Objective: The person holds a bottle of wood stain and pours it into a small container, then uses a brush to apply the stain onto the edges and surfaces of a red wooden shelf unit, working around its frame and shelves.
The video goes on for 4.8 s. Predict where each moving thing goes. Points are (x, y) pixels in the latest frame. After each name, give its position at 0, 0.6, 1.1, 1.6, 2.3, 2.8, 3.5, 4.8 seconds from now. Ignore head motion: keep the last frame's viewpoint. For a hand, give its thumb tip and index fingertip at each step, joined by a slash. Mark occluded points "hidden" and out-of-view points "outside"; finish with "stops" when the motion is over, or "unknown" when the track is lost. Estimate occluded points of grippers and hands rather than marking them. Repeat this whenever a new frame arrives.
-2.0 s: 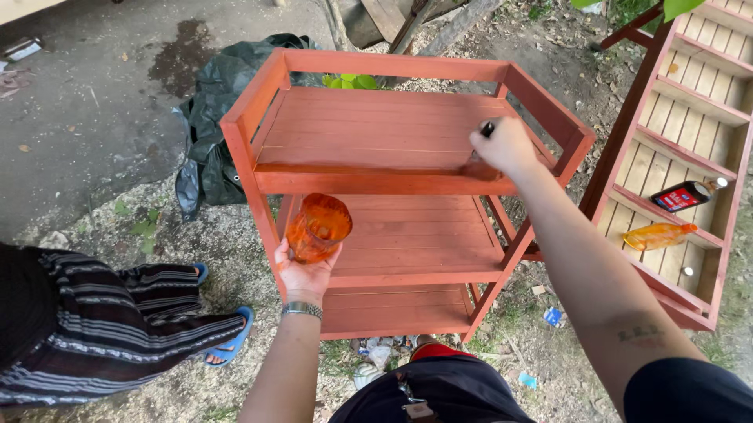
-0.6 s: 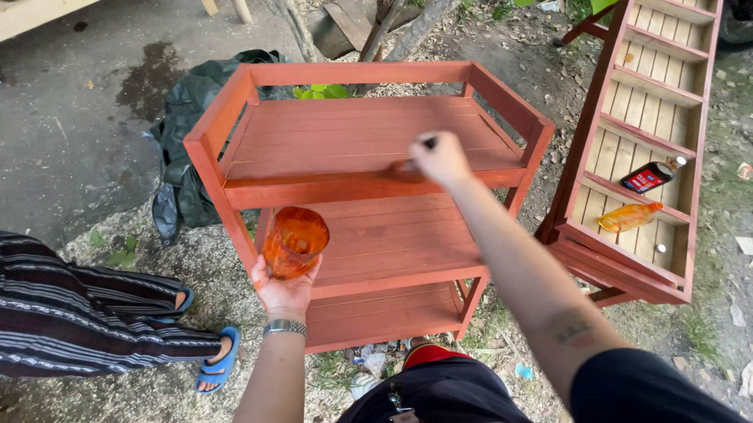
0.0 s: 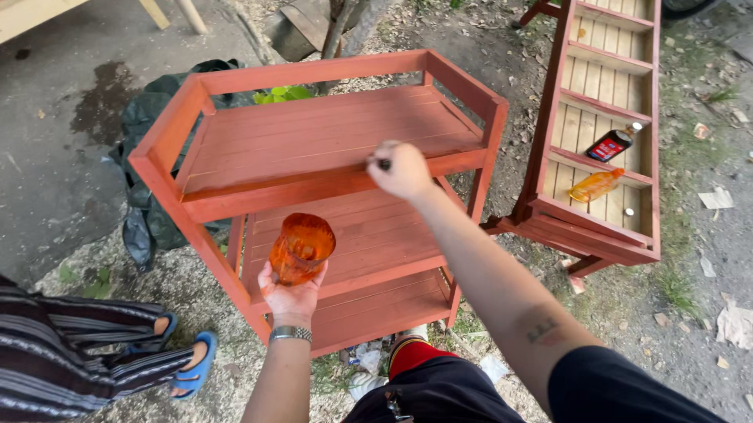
orange-stained plastic cup: (302, 248) (318, 222) (343, 201) (356, 201) (339, 210) (339, 226) (337, 230) (365, 203)
paintbrush with yellow and black handle: (376, 166) (436, 132) (459, 121) (426, 134) (418, 139) (490, 123) (477, 127) (472, 127)
left hand: (267, 262)/(283, 243) (285, 235)/(297, 218) (316, 214)/(324, 198) (331, 214)/(338, 197) (309, 220)/(319, 205) (307, 236)/(320, 219) (304, 241)/(317, 224) (336, 214)/(345, 199)
right hand: (379, 162)/(381, 162) (432, 128)/(434, 130) (444, 111)/(452, 120) (422, 117)/(427, 129) (425, 123)/(426, 138) (494, 97)/(491, 120) (485, 128)/(481, 119) (476, 124)/(473, 125)

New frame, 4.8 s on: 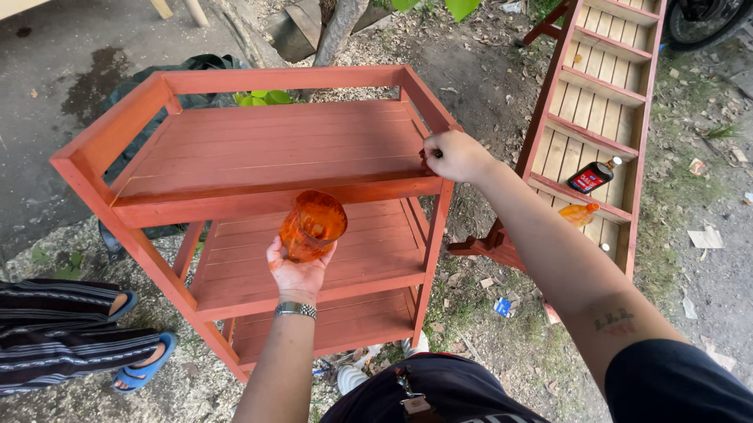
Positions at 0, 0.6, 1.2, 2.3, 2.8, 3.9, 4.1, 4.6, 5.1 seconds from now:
orange-stained plastic cup: (312, 226) (303, 232) (303, 233) (307, 238) (286, 254) (288, 259) (291, 261) (275, 263) (274, 261)
paintbrush with yellow and black handle: (429, 156) (428, 148) (423, 149) (415, 194) (381, 198) (372, 219) (366, 215) stops
left hand: (276, 236)/(294, 219) (266, 245)/(287, 226) (266, 246)/(285, 228) (268, 250)/(289, 230) (248, 279)/(260, 246) (249, 291)/(257, 253) (247, 293)/(252, 257) (236, 299)/(239, 263) (237, 297)/(244, 260)
right hand: (433, 154)/(431, 154) (431, 148)/(430, 148) (429, 146)/(424, 150) (424, 190)/(412, 189) (385, 182)/(373, 188) (368, 203)/(363, 202) (363, 189)/(362, 196) (363, 188)/(363, 202) (360, 190)/(361, 203)

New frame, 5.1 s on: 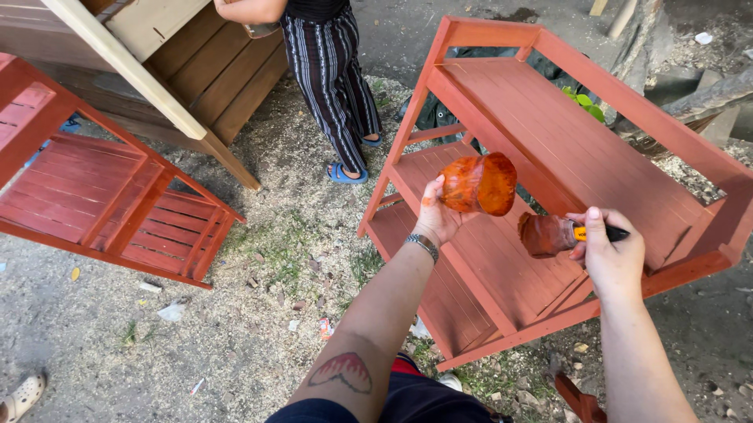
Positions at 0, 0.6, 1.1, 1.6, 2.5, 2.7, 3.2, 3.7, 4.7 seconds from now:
paintbrush with yellow and black handle: (566, 234) (562, 238) (565, 242) (573, 244) (542, 220) (560, 226) (573, 250) (523, 253) (495, 209)
right hand: (594, 209)/(580, 222) (591, 213)/(576, 225) (595, 216)/(579, 228) (603, 218)/(587, 229) (573, 198)/(557, 210) (610, 208)/(582, 218) (642, 253)/(602, 247) (524, 284)/(519, 264) (501, 220)/(496, 212)

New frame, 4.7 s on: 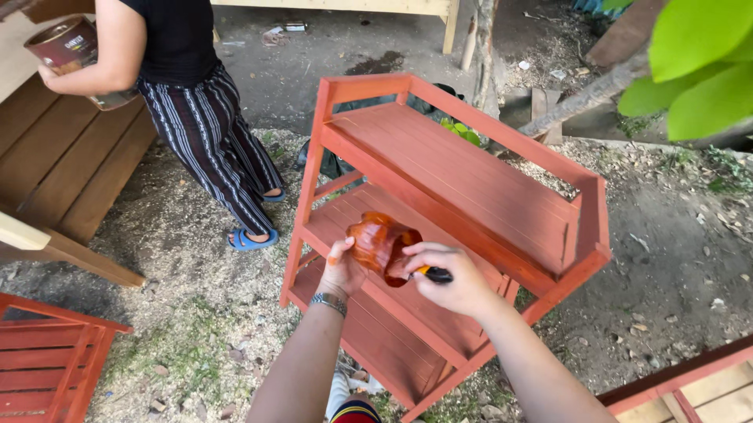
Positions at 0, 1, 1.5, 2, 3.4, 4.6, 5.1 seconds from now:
orange-stained plastic cup: (384, 247) (392, 226) (455, 302) (453, 324) (411, 334) (415, 339) (421, 339)
paintbrush with yellow and black handle: (412, 266) (451, 270) (495, 377) (544, 380) (496, 389) (493, 394) (545, 345)
left hand: (351, 238)/(370, 222) (363, 211)/(393, 213) (427, 280)/(451, 282) (421, 313)/(437, 312) (385, 315)/(402, 318) (389, 320)/(404, 326) (394, 320)/(411, 324)
right hand: (420, 276)/(413, 268) (485, 295)/(467, 280) (506, 413)/(508, 393) (533, 400)/(555, 375) (492, 393)/(509, 382) (486, 402)/(504, 386) (529, 367)/(552, 345)

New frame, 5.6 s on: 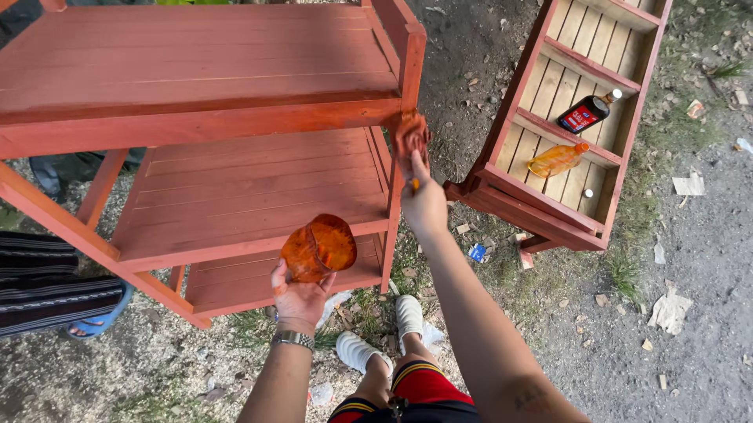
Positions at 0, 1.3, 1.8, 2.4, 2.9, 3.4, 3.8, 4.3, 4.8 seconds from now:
orange-stained plastic cup: (319, 248) (314, 260) (323, 258) (324, 263) (314, 269) (304, 264) (306, 246) (291, 231) (258, 224)
paintbrush with yellow and black handle: (413, 155) (406, 214) (399, 224) (409, 205) (407, 207) (400, 211) (426, 190) (384, 166) (379, 166)
left hand: (281, 259)/(301, 244) (276, 270)/(299, 254) (286, 266)/(307, 253) (288, 273)/(307, 258) (278, 279)/(296, 264) (267, 277)/(289, 260) (266, 258)/(287, 243) (248, 237)/(275, 226) (213, 222)/(241, 216)
right hand: (411, 192)/(417, 159) (406, 230)/(411, 209) (399, 249)/(404, 223) (406, 233)/(412, 206) (405, 227)/(412, 207) (398, 226)/(404, 205) (418, 221)/(426, 203) (375, 174)/(378, 173) (371, 173)/(373, 173)

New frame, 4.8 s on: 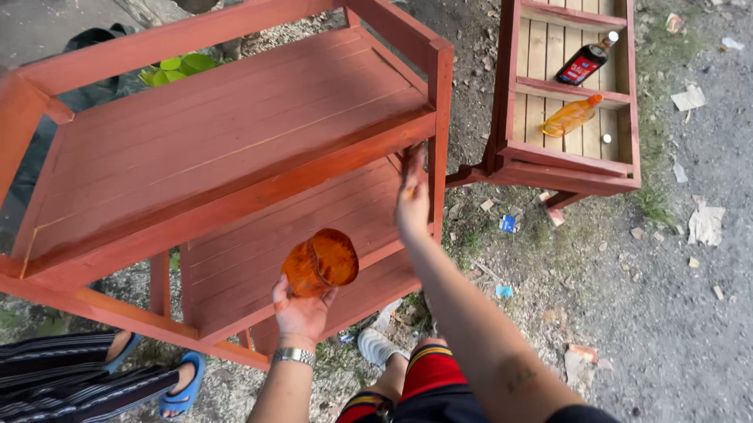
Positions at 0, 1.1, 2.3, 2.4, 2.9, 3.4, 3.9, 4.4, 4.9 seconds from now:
paintbrush with yellow and black handle: (412, 173) (431, 193) (429, 200) (429, 209) (433, 206) (434, 199) (434, 201) (448, 238) (427, 201)
right hand: (406, 182)/(408, 181) (421, 203)/(421, 206) (424, 221)/(440, 201) (424, 223)/(440, 204) (429, 223)/(444, 200) (433, 219)/(446, 197) (436, 219)/(447, 196) (437, 253)/(448, 229) (426, 223)/(435, 199)

